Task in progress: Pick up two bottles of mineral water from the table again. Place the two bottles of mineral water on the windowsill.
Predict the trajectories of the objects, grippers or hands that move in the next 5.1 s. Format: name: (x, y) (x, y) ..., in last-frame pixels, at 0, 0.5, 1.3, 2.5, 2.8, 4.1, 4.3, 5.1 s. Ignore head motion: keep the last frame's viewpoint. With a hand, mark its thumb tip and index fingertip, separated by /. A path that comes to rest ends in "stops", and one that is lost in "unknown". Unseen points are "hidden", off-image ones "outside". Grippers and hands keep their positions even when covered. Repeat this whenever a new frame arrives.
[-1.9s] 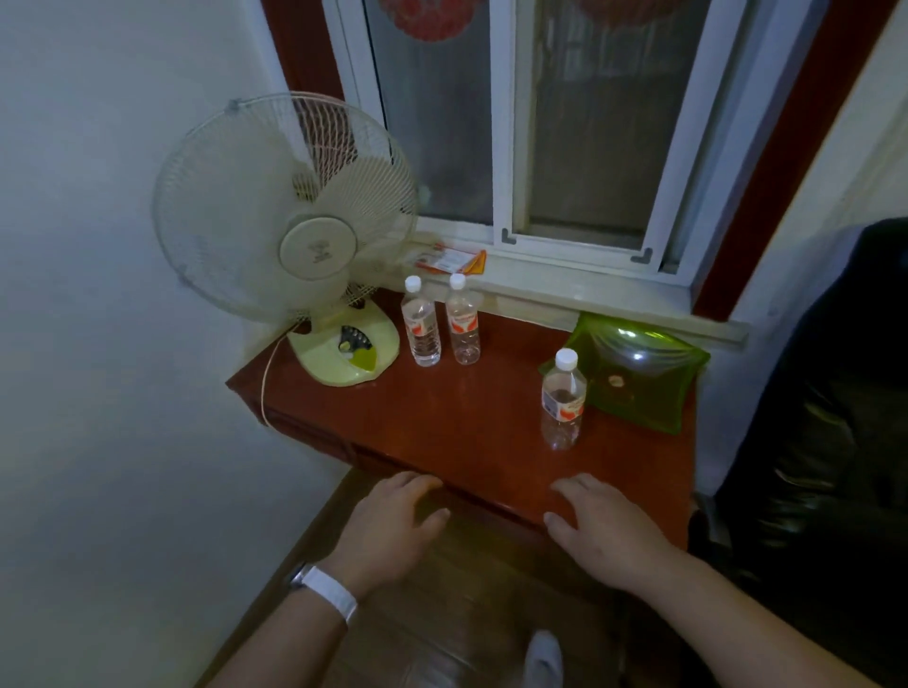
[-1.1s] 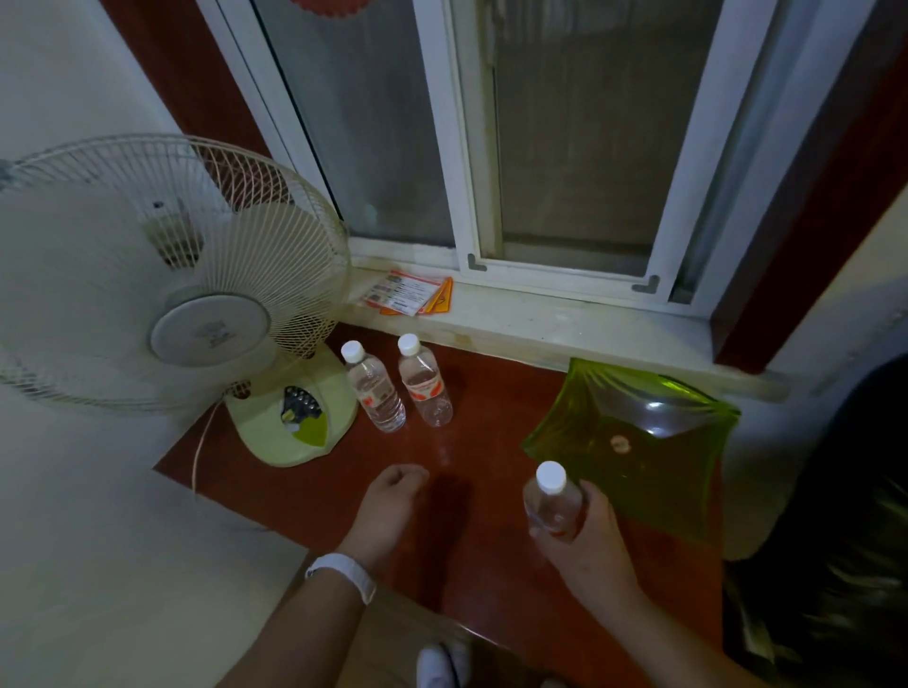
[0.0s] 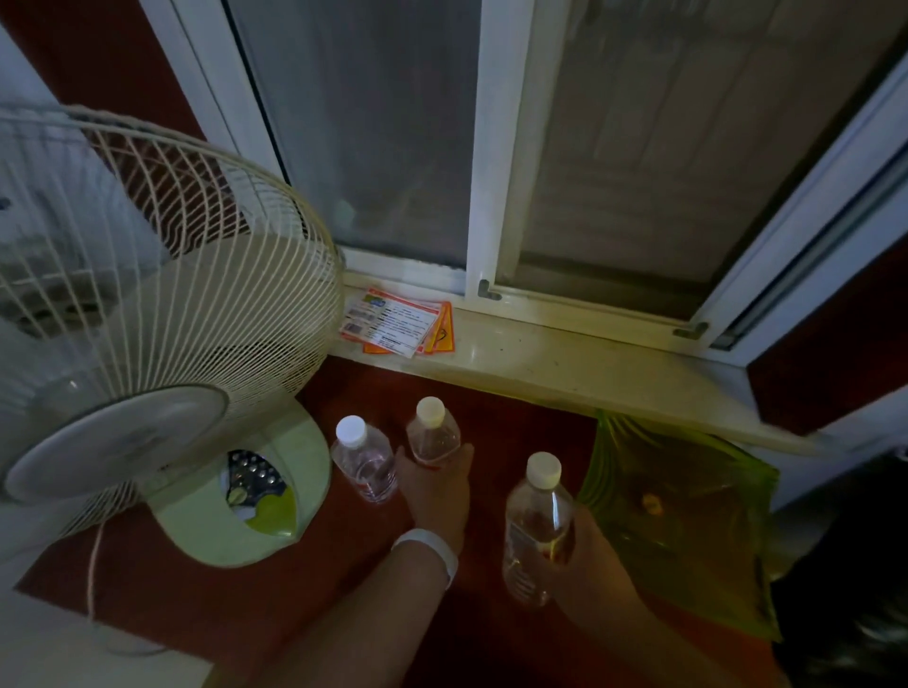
clear plastic water bottle with white cap: (538, 531) (542, 514) (671, 606) hidden hidden hidden hidden hidden
clear plastic water bottle with white cap: (434, 438) (455, 433) (578, 500) hidden hidden hidden hidden hidden
left hand: (476, 449)/(428, 436) (487, 453)/(459, 437) (600, 534)/(584, 497) unknown
right hand: (518, 550)/(535, 534) (525, 530)/(536, 504) (644, 593)/(679, 589) unknown

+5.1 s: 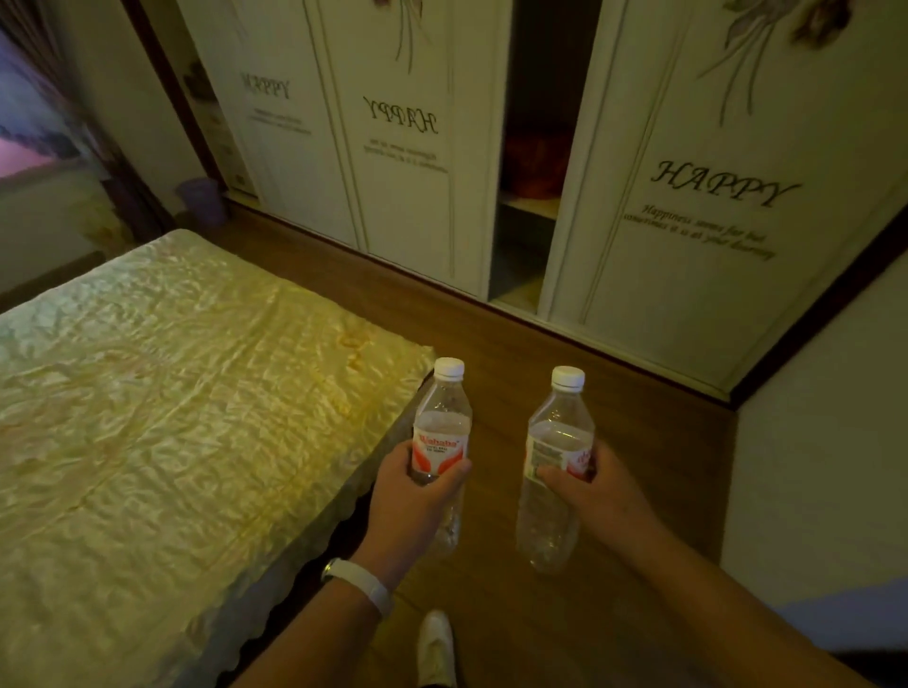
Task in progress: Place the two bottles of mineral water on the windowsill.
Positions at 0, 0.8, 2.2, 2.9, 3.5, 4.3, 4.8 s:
clear plastic water bottle with white cap: (556, 468) (559, 266) (463, 115) (387, 95) (348, 75) (267, 72) (239, 72)
clear plastic water bottle with white cap: (441, 451) (482, 245) (415, 113) (343, 95) (311, 74) (225, 70) (202, 68)
left hand: (466, 464)/(450, 454) (499, 249)/(487, 243) (425, 115)/(417, 109) (352, 94)/(343, 92) (321, 74)/(312, 73) (233, 70)/(224, 68) (209, 66)/(202, 69)
right hand: (542, 469)/(556, 437) (548, 260)/(564, 254) (457, 114)/(462, 110) (382, 92)/(382, 92) (343, 71)/(341, 71) (261, 69)/(262, 69) (233, 68)/(233, 70)

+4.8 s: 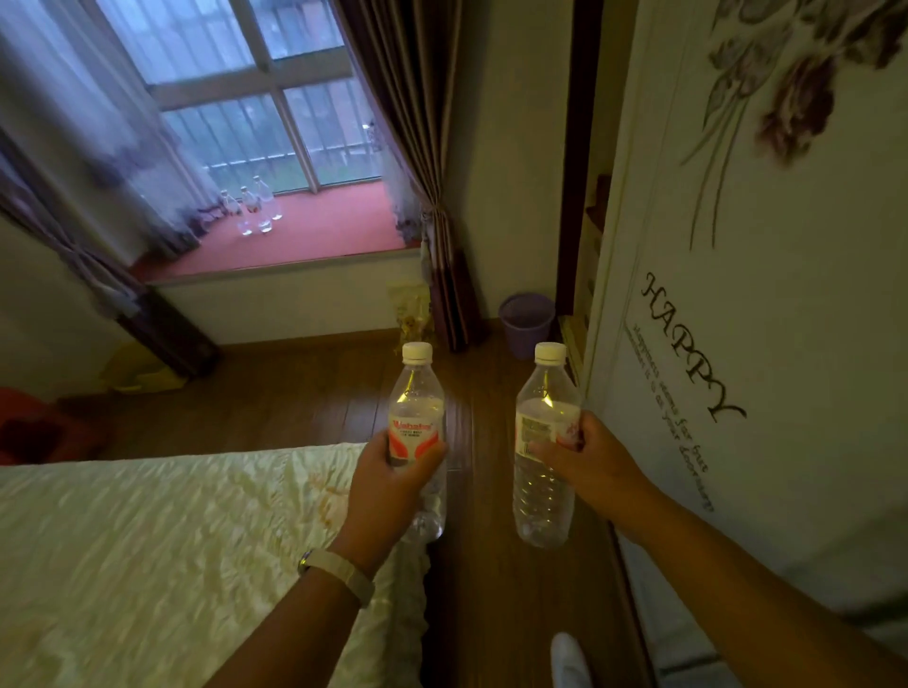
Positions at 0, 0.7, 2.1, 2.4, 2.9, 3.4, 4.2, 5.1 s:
clear plastic water bottle with white cap: (546, 444) (498, 302) (376, 173) (348, 176) (282, 177) (239, 175) (217, 162) (209, 168)
clear plastic water bottle with white cap: (417, 440) (408, 317) (325, 173) (297, 182) (229, 187) (182, 183) (170, 166) (182, 178)
left hand: (440, 443)/(425, 432) (423, 317)/(413, 313) (337, 171)/(327, 180) (306, 182)/(297, 184) (239, 185)/(232, 188) (191, 182)/(186, 184) (181, 167)/(174, 169) (188, 180)/(187, 184)
right hand: (528, 441)/(545, 413) (487, 301)/(497, 290) (368, 174)/(373, 170) (340, 177)/(343, 176) (278, 181)/(277, 176) (232, 175)/(234, 174) (208, 159)/(215, 165) (208, 174)/(212, 169)

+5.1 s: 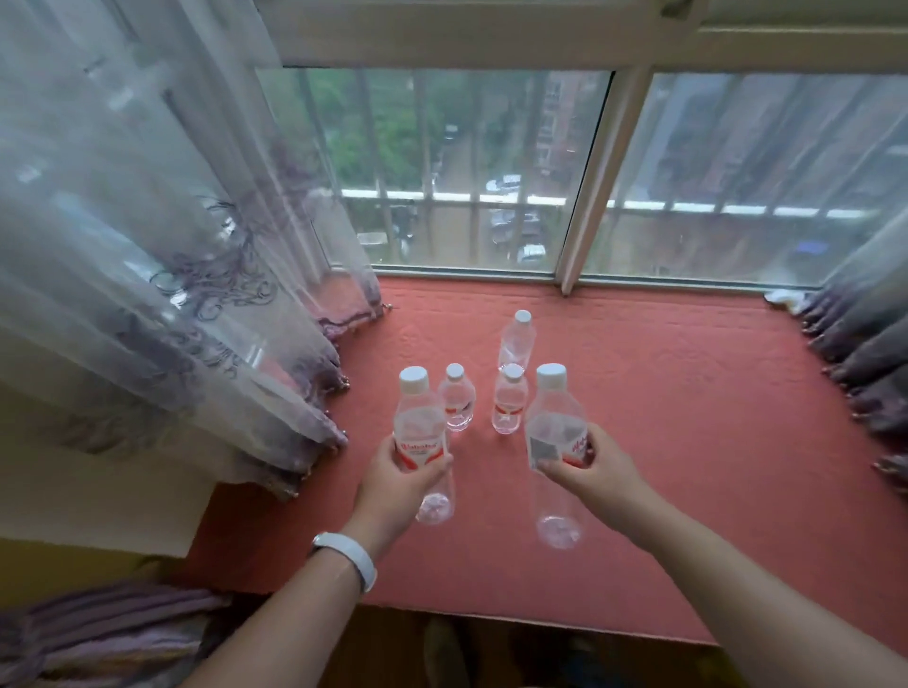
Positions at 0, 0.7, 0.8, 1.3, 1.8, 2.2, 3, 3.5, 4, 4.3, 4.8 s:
clear plastic water bottle with white cap: (556, 454) (521, 442) (517, 441) (510, 446) (507, 451) (506, 451) (506, 451) (506, 451) (506, 451) hidden hidden
clear plastic water bottle with white cap: (423, 443) (438, 436) (444, 439) (444, 441) (447, 446) (444, 444) (444, 444) (444, 444) hidden hidden hidden
left hand: (452, 463)/(427, 445) (460, 461)/(438, 434) (463, 462)/(442, 435) (464, 464)/(441, 438) (462, 469)/(436, 441) (429, 486)/(418, 465) (520, 493)/(514, 464) outside/(732, 607) outside outside unknown
right hand: (540, 465)/(548, 439) (508, 465)/(522, 434) (508, 464)/(519, 438) (498, 468)/(510, 436) (501, 477)/(514, 446) (523, 481)/(541, 452) (623, 504)/(636, 479) outside outside unknown

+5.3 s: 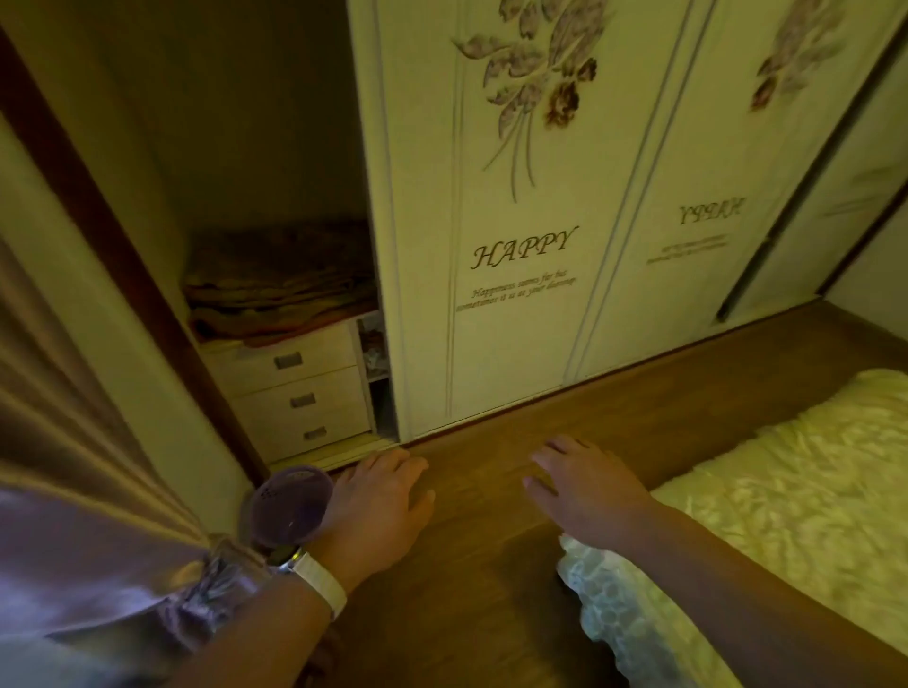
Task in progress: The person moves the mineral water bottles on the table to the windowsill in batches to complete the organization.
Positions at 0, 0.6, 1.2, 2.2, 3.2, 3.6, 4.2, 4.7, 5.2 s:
left hand: (434, 485)/(431, 450) (512, 386)/(507, 373) (579, 289)/(576, 282) (646, 232)/(650, 232) (828, 219)/(832, 220) (848, 222)/(853, 224) (890, 190)/(896, 192) outside outside
right hand: (522, 473)/(522, 453) (576, 386)/(575, 382) (641, 299)/(641, 293) (684, 246)/(693, 251) (871, 236)/(878, 245) (885, 233)/(894, 238) outside outside outside

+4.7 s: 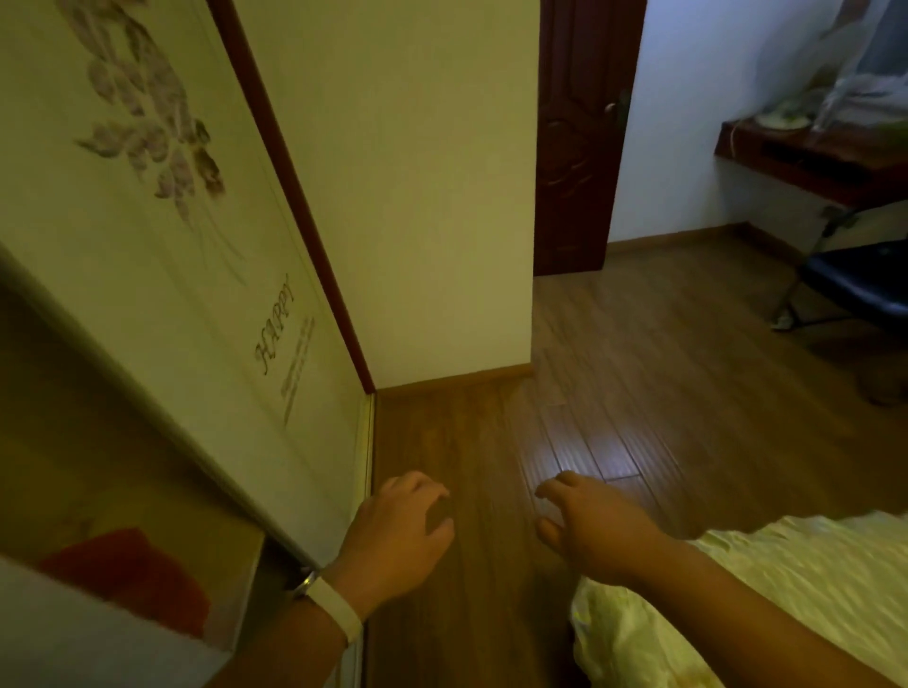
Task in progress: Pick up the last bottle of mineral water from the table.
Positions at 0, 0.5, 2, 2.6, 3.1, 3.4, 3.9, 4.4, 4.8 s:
left hand: (455, 512)/(454, 484) (516, 350)/(514, 339) (620, 204)/(622, 202) (679, 164)/(681, 162) (687, 131)/(689, 130) (696, 119)/(698, 116) (716, 109)/(716, 108) (759, 94)/(762, 91) (780, 94)/(786, 91)
right hand: (532, 517)/(530, 487) (576, 353)/(578, 337) (657, 209)/(665, 212) (716, 165)/(723, 167) (717, 131)/(724, 135) (723, 115)/(731, 116) (744, 114)/(748, 117) (792, 91)/(798, 93) (799, 96)/(805, 101)

